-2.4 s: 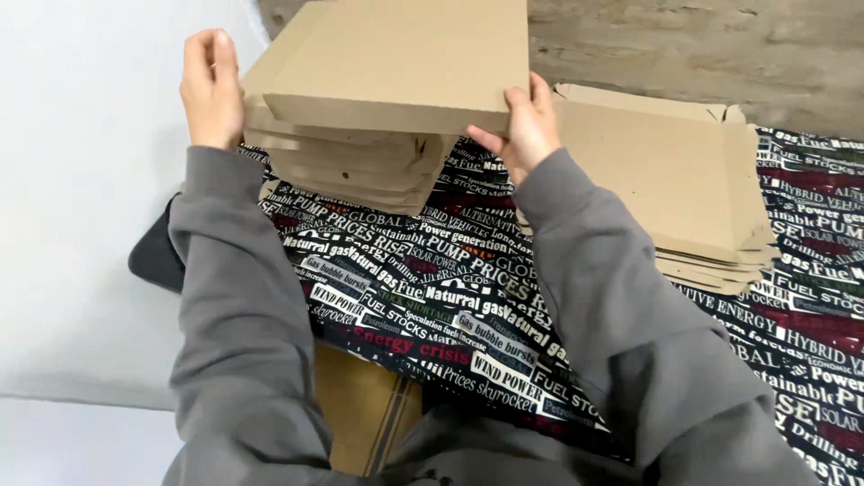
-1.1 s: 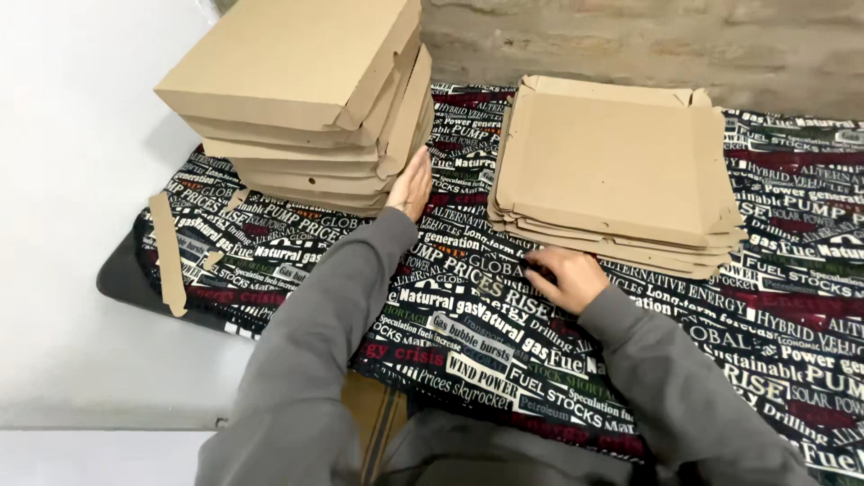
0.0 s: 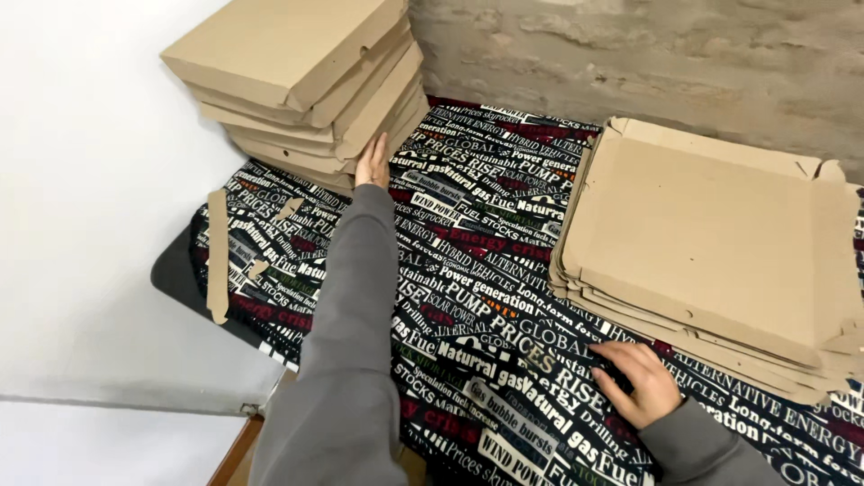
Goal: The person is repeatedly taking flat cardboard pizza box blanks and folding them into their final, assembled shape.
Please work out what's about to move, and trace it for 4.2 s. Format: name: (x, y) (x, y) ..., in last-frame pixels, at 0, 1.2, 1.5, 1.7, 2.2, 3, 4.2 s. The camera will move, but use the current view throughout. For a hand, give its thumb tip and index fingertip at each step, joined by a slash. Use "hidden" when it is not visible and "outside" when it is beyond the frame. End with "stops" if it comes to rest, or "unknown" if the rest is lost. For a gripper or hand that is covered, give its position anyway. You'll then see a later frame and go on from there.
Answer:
cardboard pizza box lid blank: (709, 236) (709, 236) (712, 227) (710, 237) (684, 257) (677, 256) (664, 243)
left hand: (380, 181)/(387, 155) (596, 291)/(600, 278) (607, 263)/(605, 265) (606, 278)/(606, 278) (552, 345)/(561, 308) (571, 304)/(579, 301) (573, 317)/(572, 301)
right hand: (597, 371)/(593, 345) (595, 371)/(593, 353) (642, 351)/(674, 316) (703, 339)/(758, 314) (686, 333)/(708, 341) (668, 335)/(687, 341) (677, 336)/(691, 328)

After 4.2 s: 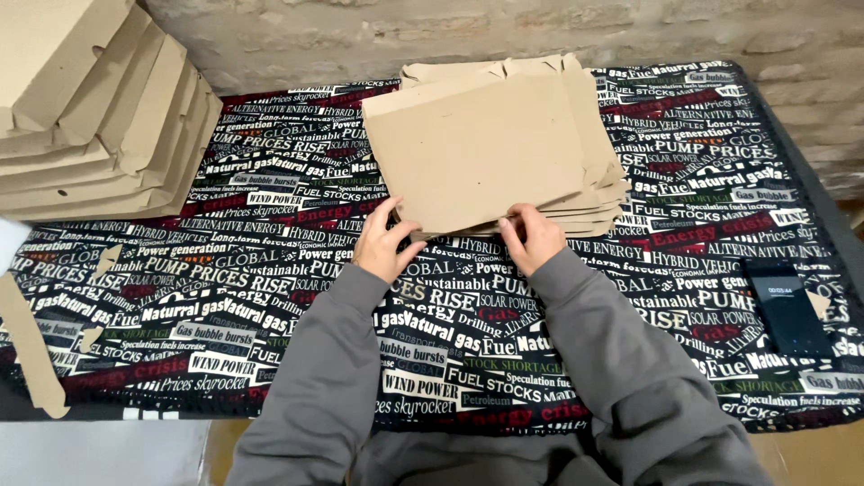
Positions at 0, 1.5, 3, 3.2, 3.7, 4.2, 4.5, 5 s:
cardboard pizza box lid blank: (475, 155) (483, 229) (466, 213) (389, 184) (273, 176) (264, 187) stops
cardboard pizza box base blank: hidden (529, 118) (529, 118) (529, 118) (529, 118) (497, 142) (469, 165) (454, 175)
left hand: (421, 241)/(415, 227) (354, 264)/(357, 249) (344, 255)/(342, 239) (282, 238)/(275, 224) (192, 243)/(187, 234) (256, 201)/(244, 194) (392, 221)/(392, 204) (401, 216)/(393, 216)
right hand: (503, 221)/(511, 211) (631, 159)/(612, 162) (650, 166)/(621, 159) (608, 171)/(603, 161) (534, 212)/(538, 189) (545, 196)/(546, 192) (541, 201)/(544, 201) (521, 216)/(524, 216)

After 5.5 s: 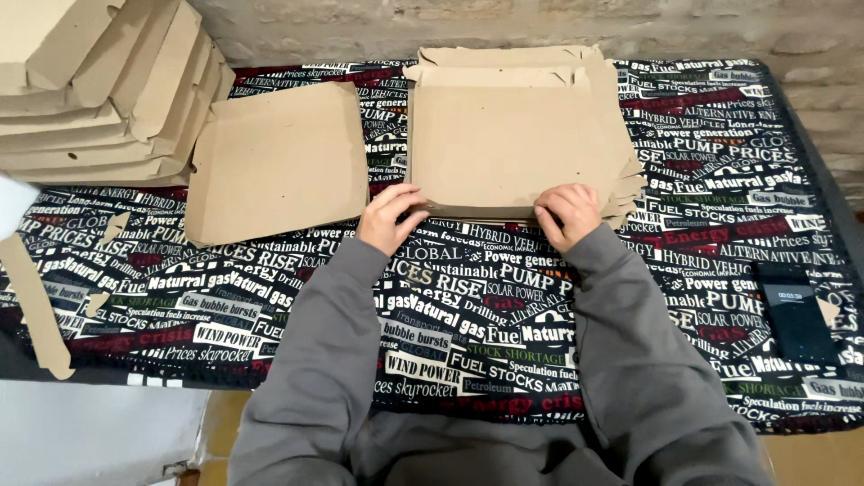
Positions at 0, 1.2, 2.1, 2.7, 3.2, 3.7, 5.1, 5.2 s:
cardboard pizza box base blank: (513, 146) (497, 173) (510, 191) (510, 196) (505, 198) (505, 181) (488, 268) (489, 268)
left hand: (427, 210)/(424, 198) (361, 218)/(350, 206) (364, 228)/(359, 212) (370, 229)/(366, 214) (371, 231)/(368, 216) (383, 227)/(378, 212) (376, 186)/(372, 180) (377, 189)/(373, 179)
right hand: (538, 207)/(537, 207) (621, 170)/(625, 182) (649, 154)/(626, 146) (651, 159)/(635, 152) (650, 166)/(635, 155) (634, 157)/(627, 143) (568, 186)/(573, 162) (567, 185)/(572, 162)

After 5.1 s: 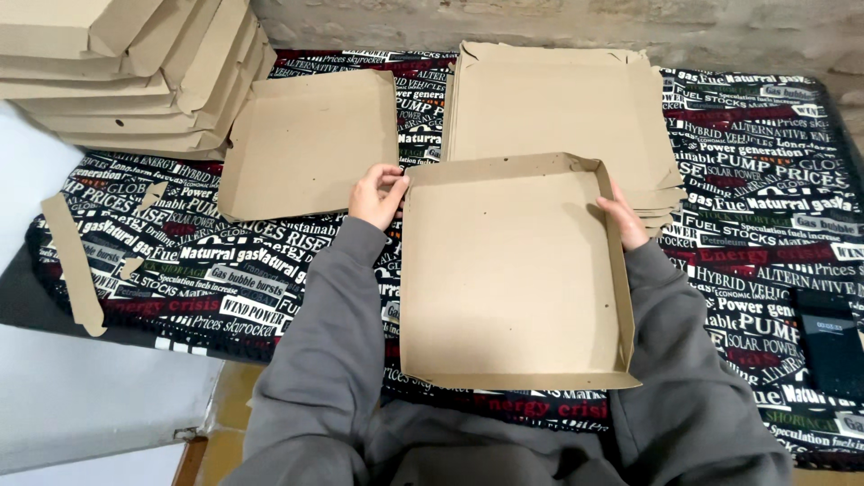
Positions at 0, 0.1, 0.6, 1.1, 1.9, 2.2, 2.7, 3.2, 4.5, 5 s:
cardboard pizza box lid blank: (313, 144) (313, 144) (313, 144) (315, 145) (314, 128) (381, 83) (622, 152) (577, 205) (527, 235) (513, 251)
cardboard pizza box base blank: (513, 270) (514, 270) (520, 262) (535, 211) (533, 213) (533, 213) hidden hidden hidden hidden
left hand: (407, 178)/(403, 172) (408, 181)/(404, 171) (410, 180)/(400, 165) (402, 198)/(392, 191) (385, 165)/(374, 176) (356, 195)/(362, 208) (389, 233)/(410, 197) (459, 264)/(428, 241) (407, 206)/(410, 214) (427, 167)/(422, 160)
right hand: (599, 194)/(607, 170) (599, 193)/(605, 170) (607, 184)/(618, 166) (664, 172)/(652, 168) (635, 192)/(656, 166) (681, 181)/(699, 159) (704, 280)/(722, 246) (647, 282)/(658, 271) (617, 292)/(613, 274) (601, 297)/(597, 279)

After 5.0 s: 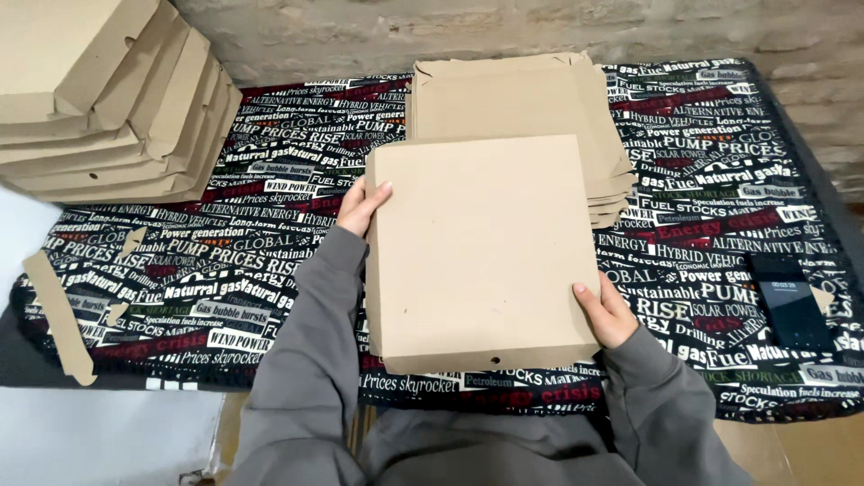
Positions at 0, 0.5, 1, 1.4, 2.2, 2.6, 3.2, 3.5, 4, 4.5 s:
cardboard pizza box lid blank: (483, 250) (482, 252) (492, 265) (534, 293) (533, 331) (558, 302) (466, 219) (344, 167) (300, 141) (288, 150)
left hand: (394, 180)/(390, 174) (377, 183)/(362, 152) (395, 188)/(384, 158) (416, 215)/(421, 175) (441, 225)/(444, 188) (439, 343)/(437, 274) (353, 276)/(343, 247) (264, 254)/(246, 245) (317, 195)/(287, 210) (353, 180)/(315, 204)
right hand: (575, 284)/(571, 268) (579, 285)/(585, 258) (590, 294)/(596, 259) (644, 299)/(628, 268) (638, 242)/(637, 213) (662, 234)/(675, 223) (596, 182)/(591, 169) (575, 206)/(565, 197) (562, 226)/(556, 214) (558, 228)/(552, 217)

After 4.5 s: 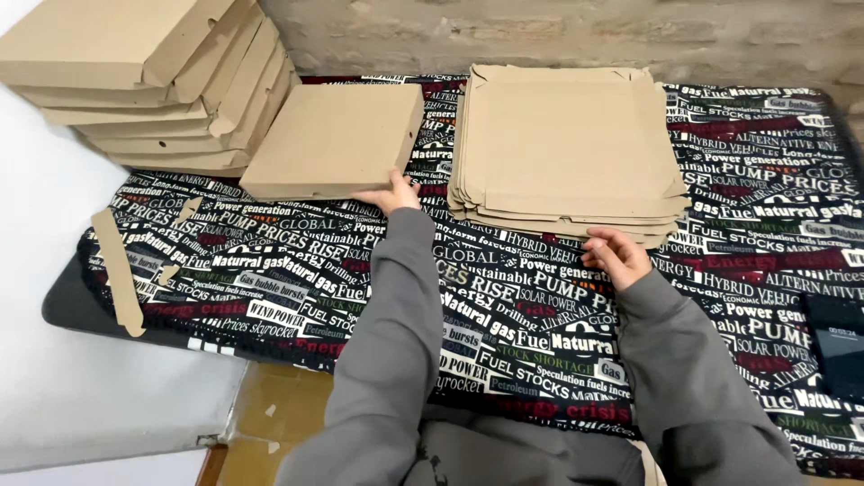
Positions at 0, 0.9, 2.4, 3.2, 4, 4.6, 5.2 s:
cardboard pizza box lid blank: (337, 138) (337, 115) stops
flat cardboard pizza box blank: (567, 140) (567, 140) (567, 140) (567, 140) (567, 140) (578, 132) (558, 187)
left hand: (398, 172)/(358, 192) (362, 156)/(304, 152) (286, 162)/(281, 127) (241, 144)/(248, 121) (512, 209)/(513, 192) (512, 181)/(516, 181) (451, 284)/(459, 255)
right hand: (597, 241)/(591, 230) (595, 244)/(590, 231) (594, 247)/(590, 234) (593, 256)/(589, 241) (585, 256)/(584, 241) (595, 245)/(622, 209) (591, 243)/(606, 250)

